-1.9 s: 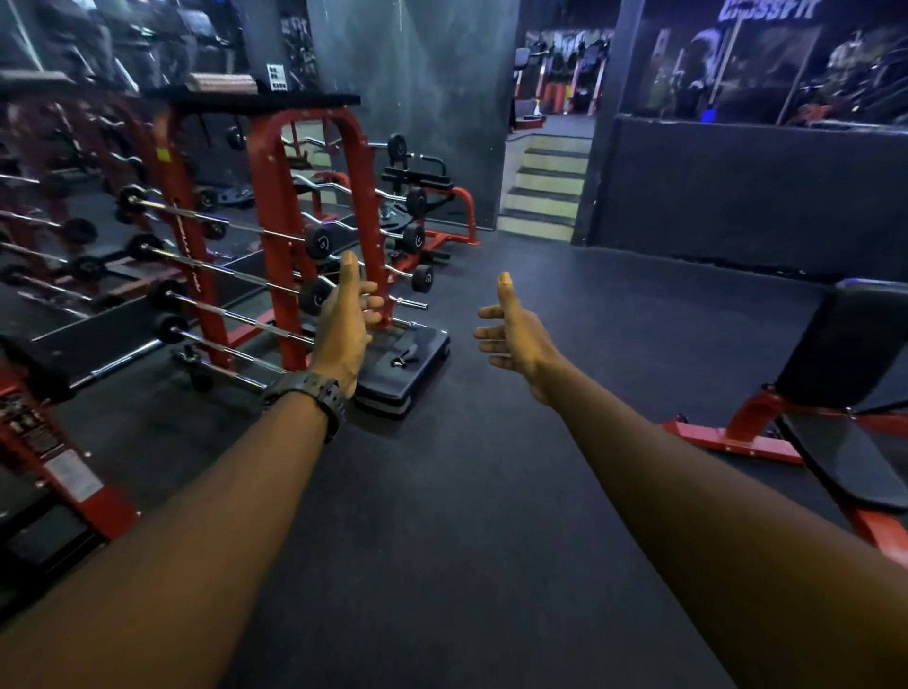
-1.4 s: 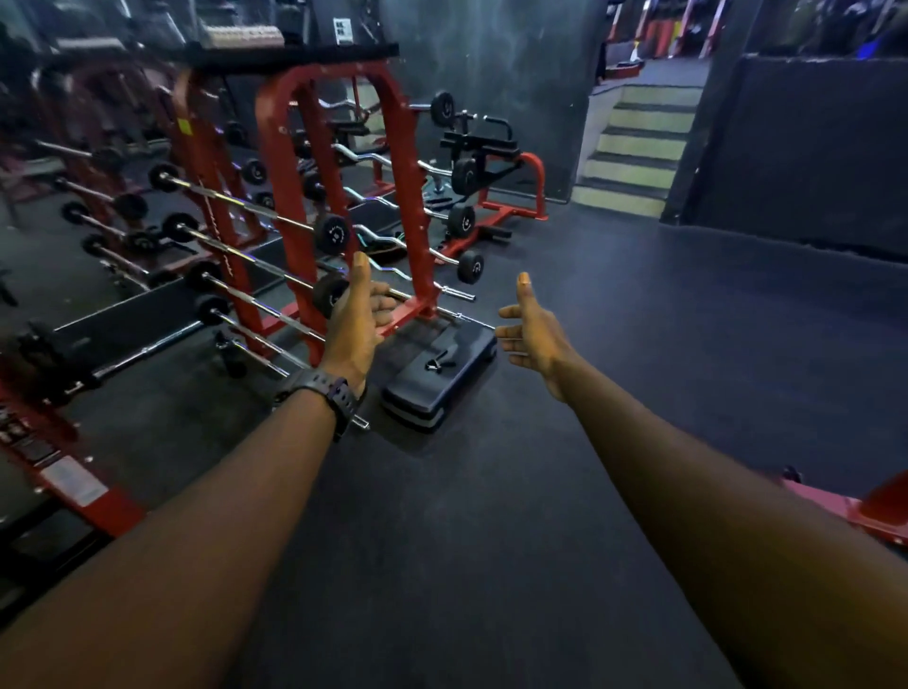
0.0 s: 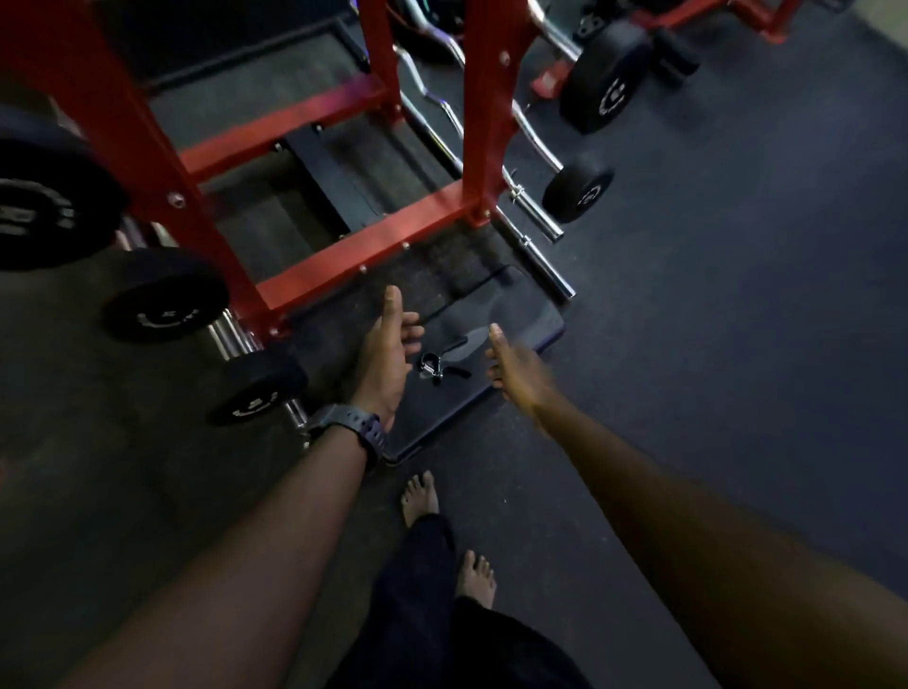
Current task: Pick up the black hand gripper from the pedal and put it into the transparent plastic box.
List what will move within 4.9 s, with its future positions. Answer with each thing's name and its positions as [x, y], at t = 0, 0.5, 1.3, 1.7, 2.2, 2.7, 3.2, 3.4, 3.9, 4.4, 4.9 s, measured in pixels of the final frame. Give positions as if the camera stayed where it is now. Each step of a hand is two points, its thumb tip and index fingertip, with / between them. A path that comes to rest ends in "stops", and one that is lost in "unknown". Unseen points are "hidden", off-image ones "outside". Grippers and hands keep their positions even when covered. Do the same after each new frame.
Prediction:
black hand gripper: [440, 367] [440, 367] [441, 300] outside hidden hidden hidden hidden hidden hidden hidden
left hand: [388, 292]/[422, 319] [421, 315]/[434, 330] [411, 259]/[424, 278] outside unknown
right hand: [489, 325]/[477, 358] [441, 346]/[453, 345] [440, 307]/[443, 281] outside unknown

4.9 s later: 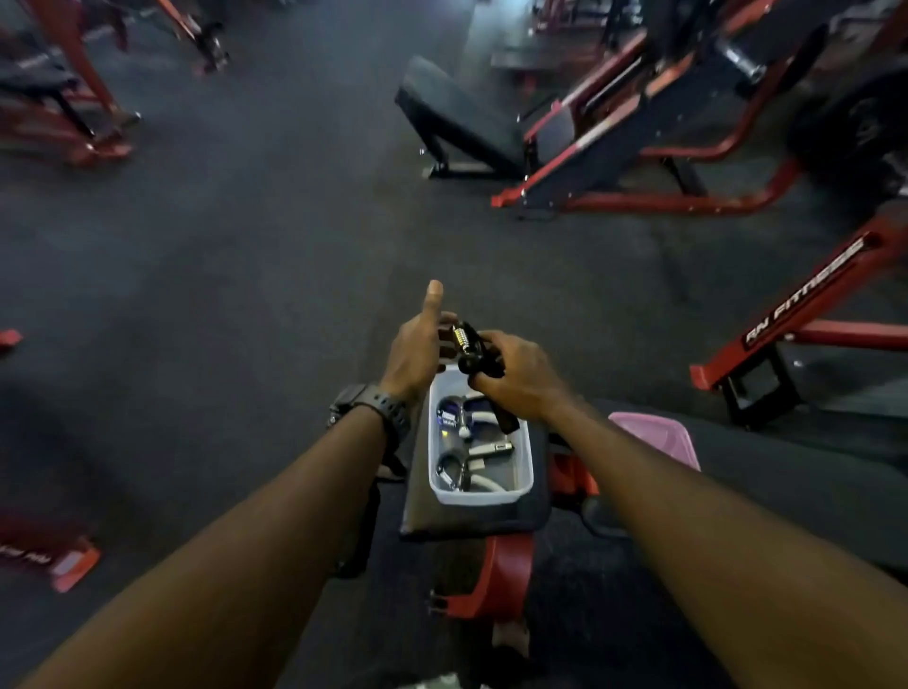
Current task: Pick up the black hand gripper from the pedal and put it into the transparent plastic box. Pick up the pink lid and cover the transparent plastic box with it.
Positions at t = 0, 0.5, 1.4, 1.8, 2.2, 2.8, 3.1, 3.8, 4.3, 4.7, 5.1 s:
black hand gripper: [482, 365] [459, 449] [465, 467] [465, 467] [465, 467] [465, 467] [465, 467] [465, 467] [465, 467] hidden hidden
pink plastic lid: [657, 443] [657, 443] [657, 443] [657, 443] [657, 443] [655, 476] [655, 469] [556, 387] [467, 383] [479, 416] [480, 428]
left hand: [437, 283]/[466, 324] [442, 382]/[445, 429] [458, 310]/[480, 342] [533, 270]/[551, 307] [674, 359]/[672, 402] [631, 405]/[625, 431] [627, 404]/[642, 428] [529, 339]/[535, 362] [444, 332]/[466, 346] [435, 382]/[439, 382] [441, 392]/[421, 384]
right hand: [471, 380]/[476, 343] [467, 455]/[465, 419] [507, 355]/[518, 361] [605, 319]/[595, 339] [748, 414]/[727, 434] [712, 452]/[703, 476] [715, 452]/[702, 476] [577, 349]/[587, 343] [462, 350]/[465, 335] [511, 394]/[524, 383] [509, 407]/[532, 396]

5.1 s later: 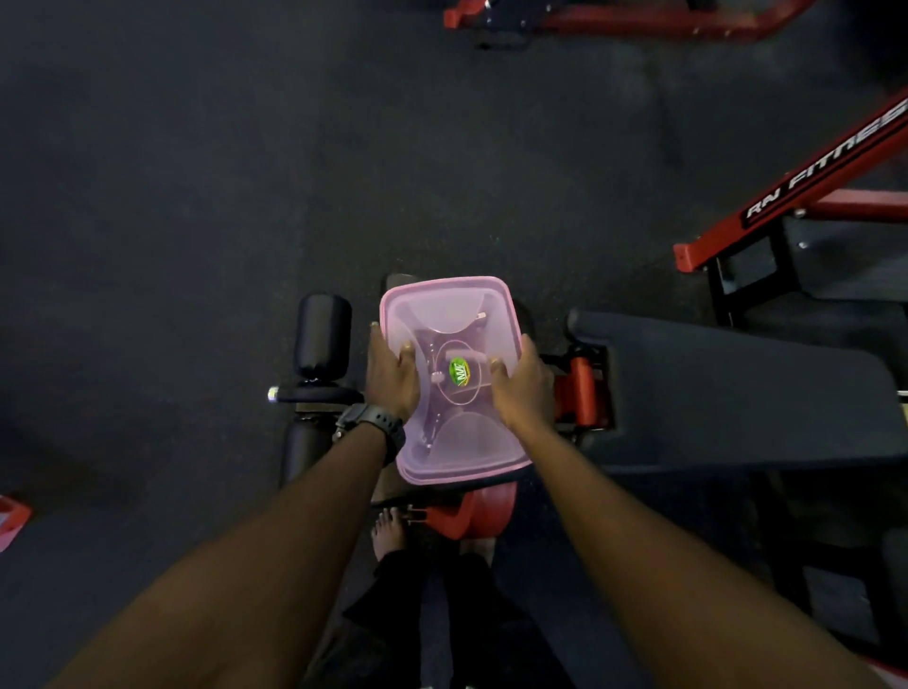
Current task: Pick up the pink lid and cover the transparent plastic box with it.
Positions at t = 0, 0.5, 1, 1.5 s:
left hand: [405, 343]/[375, 328] [411, 342]/[386, 330] [415, 357]/[382, 332] [447, 354]/[429, 315]
right hand: [498, 357]/[526, 335] [494, 357]/[518, 337] [490, 386]/[520, 352] [470, 381]/[498, 339]

